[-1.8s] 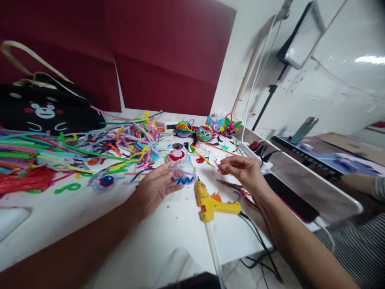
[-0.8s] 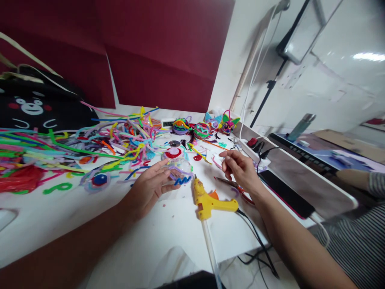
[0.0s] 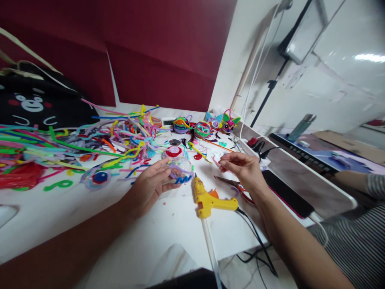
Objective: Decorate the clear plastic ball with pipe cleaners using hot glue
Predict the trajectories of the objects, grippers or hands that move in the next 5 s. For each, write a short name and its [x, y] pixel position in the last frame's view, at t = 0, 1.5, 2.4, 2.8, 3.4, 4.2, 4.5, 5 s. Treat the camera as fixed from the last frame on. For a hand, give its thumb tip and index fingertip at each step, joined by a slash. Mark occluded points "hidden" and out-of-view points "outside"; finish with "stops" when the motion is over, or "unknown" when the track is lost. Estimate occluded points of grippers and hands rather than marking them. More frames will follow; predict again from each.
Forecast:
clear plastic ball with purple and blue pipe cleaner trim: [180, 170] [180, 170] [179, 168] [178, 168] [177, 166] [177, 165] [177, 162] [175, 156]
yellow hot glue gun: [208, 201] [208, 201] [208, 201] [205, 199] [210, 196] [221, 188] [222, 194] [214, 204]
right hand: [220, 163]/[222, 160] [221, 158]/[220, 167] [223, 196]/[216, 187] [220, 209]/[206, 194] [223, 208]/[211, 192] [219, 206]/[220, 209] [224, 216]/[213, 207] [217, 225]/[211, 219]

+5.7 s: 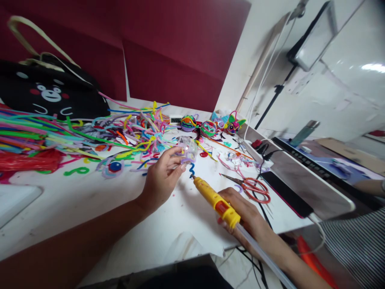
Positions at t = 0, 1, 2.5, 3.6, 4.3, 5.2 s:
yellow hot glue gun: [218, 204] [217, 205] [221, 204] [216, 210] [220, 203] [226, 194]
right hand: [221, 220]/[215, 212] [220, 222]/[214, 211] [221, 218]/[216, 208] [220, 225]/[213, 208] [222, 215]/[217, 205] [223, 210]/[221, 200]

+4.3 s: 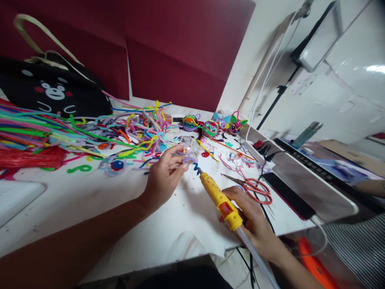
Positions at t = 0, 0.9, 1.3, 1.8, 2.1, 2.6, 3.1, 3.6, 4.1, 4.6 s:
clear plastic ball with purple and blue pipe cleaner trim: [190, 149] [190, 150] [186, 149] [186, 152] [189, 155] [191, 156] [191, 155] [191, 154] [191, 155] [191, 157]
yellow hot glue gun: [223, 203] [228, 194] [216, 190] [202, 192] [203, 198] stops
right hand: [224, 215]/[219, 204] [225, 210]/[223, 200] [217, 199]/[218, 188] [209, 191]/[207, 180] [202, 172]/[200, 174] [197, 168]/[197, 171] [196, 164]/[198, 171] [197, 163]/[198, 171] [196, 167]/[196, 172] [201, 175]/[195, 171]

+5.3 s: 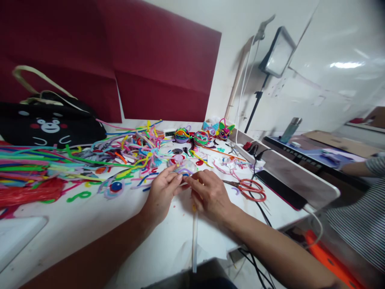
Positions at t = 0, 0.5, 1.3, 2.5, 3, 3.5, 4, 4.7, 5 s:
left hand: [185, 175]/[180, 165] [186, 175]/[180, 164] [184, 175]/[178, 164] [177, 175]/[176, 169] [179, 175]/[179, 171] [181, 175]/[179, 172] [170, 173]/[174, 168] stops
right hand: [193, 188]/[183, 180] [194, 189]/[183, 179] [193, 189]/[185, 176] [184, 185]/[181, 180] [187, 184]/[184, 184] [188, 185]/[184, 182] [198, 170]/[194, 161] [193, 174]/[199, 164] [195, 173]/[200, 164]

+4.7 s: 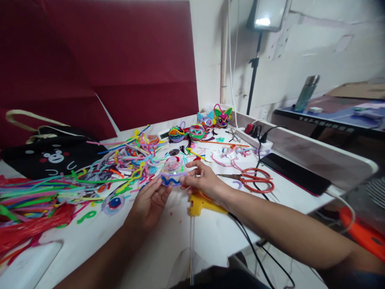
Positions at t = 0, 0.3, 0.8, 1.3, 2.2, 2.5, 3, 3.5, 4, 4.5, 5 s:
left hand: [161, 182]/[161, 178] [163, 183]/[162, 180] [164, 184]/[163, 180] [166, 184]/[164, 180] [169, 183]/[165, 177] [169, 183]/[167, 171] [169, 184]/[165, 179] [169, 184]/[163, 183] [169, 183]/[164, 180] [169, 183]/[162, 183] [169, 182]/[165, 181]
right hand: [176, 183]/[187, 167] [181, 179]/[189, 166] [182, 180]/[191, 165] [184, 179]/[192, 165] [180, 184]/[191, 164] [181, 185]/[191, 164] [182, 185]/[190, 164] [181, 183]/[190, 166] [181, 181]/[190, 165] stops

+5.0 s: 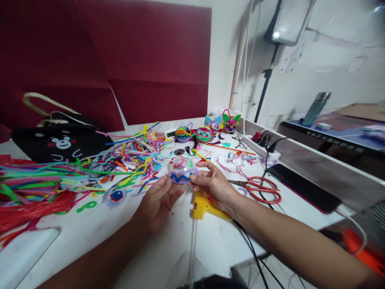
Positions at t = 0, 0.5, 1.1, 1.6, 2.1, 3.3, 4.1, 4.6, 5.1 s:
clear plastic ball with purple and blue pipe cleaner trim: [182, 170] [181, 171] [167, 165] [155, 163] [154, 164] [163, 162] [163, 162] [157, 163] [168, 162]
yellow hot glue gun: [203, 206] [203, 206] [203, 206] [201, 205] [197, 203] [190, 181] [192, 184] [187, 207] [191, 211]
left hand: [176, 179]/[172, 179] [180, 182]/[174, 171] [164, 173]/[158, 167] [154, 169]/[148, 168] [155, 169]/[148, 168] [164, 173]/[159, 159] [152, 166]/[154, 161] [145, 166]/[149, 159] [154, 168]/[160, 160]
right hand: [189, 178]/[199, 165] [186, 181]/[197, 168] [193, 191]/[192, 184] [211, 217]/[202, 199] [210, 210]/[195, 192] [196, 205]/[189, 191] [199, 209]/[192, 190] [196, 214]/[184, 194] [190, 197]/[189, 163]

